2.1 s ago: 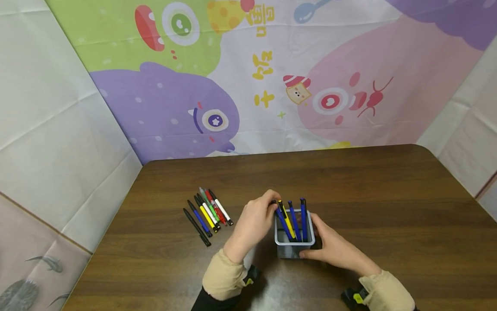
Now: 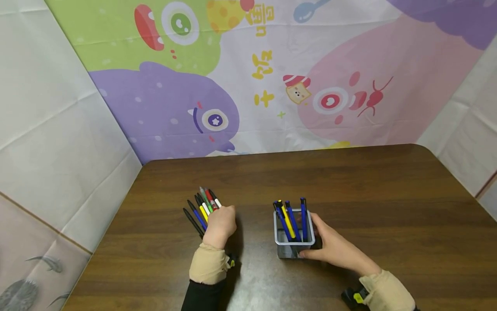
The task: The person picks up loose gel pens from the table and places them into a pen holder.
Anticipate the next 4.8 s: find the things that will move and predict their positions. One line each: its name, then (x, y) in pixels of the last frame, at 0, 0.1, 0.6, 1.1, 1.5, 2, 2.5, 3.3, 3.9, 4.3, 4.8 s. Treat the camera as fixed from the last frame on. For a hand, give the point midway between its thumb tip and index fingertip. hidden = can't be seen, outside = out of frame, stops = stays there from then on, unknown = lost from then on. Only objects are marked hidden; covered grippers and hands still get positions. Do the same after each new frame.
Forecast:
white pen with black ends: (219, 204) (219, 204) (219, 204) (219, 205) (219, 205) (218, 196) (219, 192) (222, 184) (235, 192) (249, 193) (254, 191)
left hand: (230, 217) (230, 216) (230, 216) (231, 215) (229, 217) (224, 204) (221, 195) (219, 186) (230, 182) (239, 182) (237, 179)

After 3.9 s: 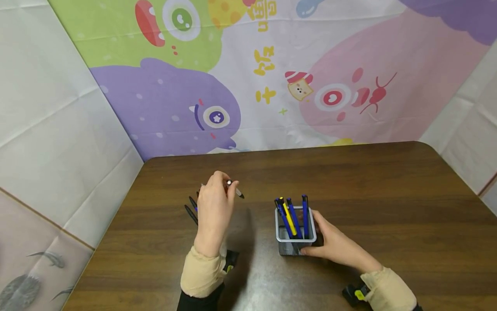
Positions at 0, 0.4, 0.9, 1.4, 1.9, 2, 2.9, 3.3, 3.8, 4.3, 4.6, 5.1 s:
white pen with black ends: (236, 190) (250, 191) (255, 190) (270, 200) (283, 208) (283, 210) (280, 218) stops
left hand: (231, 180) (240, 180) (238, 177) (258, 182) (274, 186) (274, 186) (275, 196) (276, 197) (277, 195) (279, 196) (276, 193) (250, 184)

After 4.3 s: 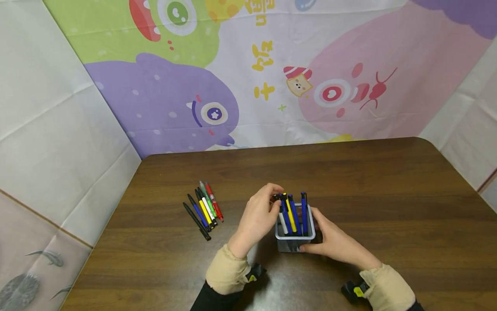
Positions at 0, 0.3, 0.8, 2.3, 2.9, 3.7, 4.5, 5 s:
red gel pen: (215, 202) (215, 202) (215, 202) (210, 192) (210, 192) (216, 189) (229, 192) (244, 198)
left hand: (278, 193) (275, 191) (248, 182) (218, 208) (217, 207) (207, 193) (214, 179) (226, 175)

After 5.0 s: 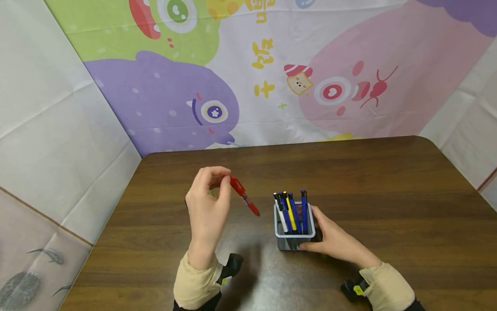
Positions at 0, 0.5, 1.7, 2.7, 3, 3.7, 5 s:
red gel pen: (244, 196) (262, 195) (282, 216) stops
left hand: (226, 173) (240, 175) (274, 193) (273, 188) (253, 182) (216, 198) (214, 199)

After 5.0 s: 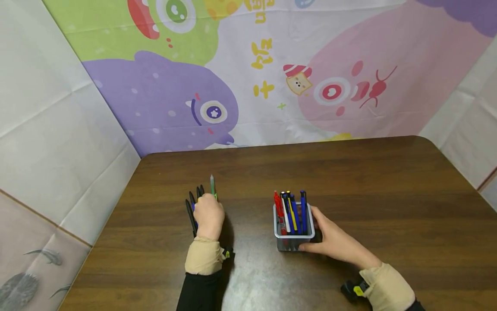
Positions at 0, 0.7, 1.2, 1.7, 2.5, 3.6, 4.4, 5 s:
green gel pen: (214, 189) (216, 181) (226, 180) (246, 185) (272, 198) (288, 208) stops
left hand: (213, 200) (211, 179) (221, 174) (235, 177) (258, 178) (281, 190) stops

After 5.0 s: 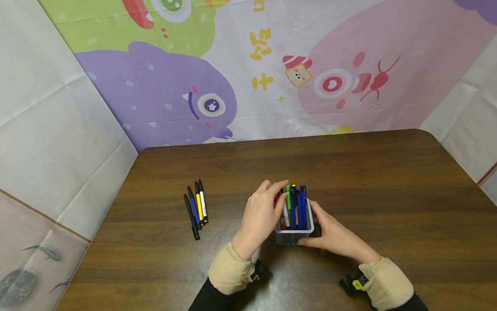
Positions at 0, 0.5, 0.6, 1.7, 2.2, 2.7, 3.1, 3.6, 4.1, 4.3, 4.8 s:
white pen with black ends: (203, 202) (203, 202) (203, 202) (203, 202) (203, 202) (203, 195) (204, 191) (199, 185) (204, 187) (208, 189) (229, 188)
left hand: (283, 186) (262, 184) (256, 182) (202, 198) (203, 205) (209, 209) (204, 203) (193, 182) (199, 171) (201, 169) (220, 165)

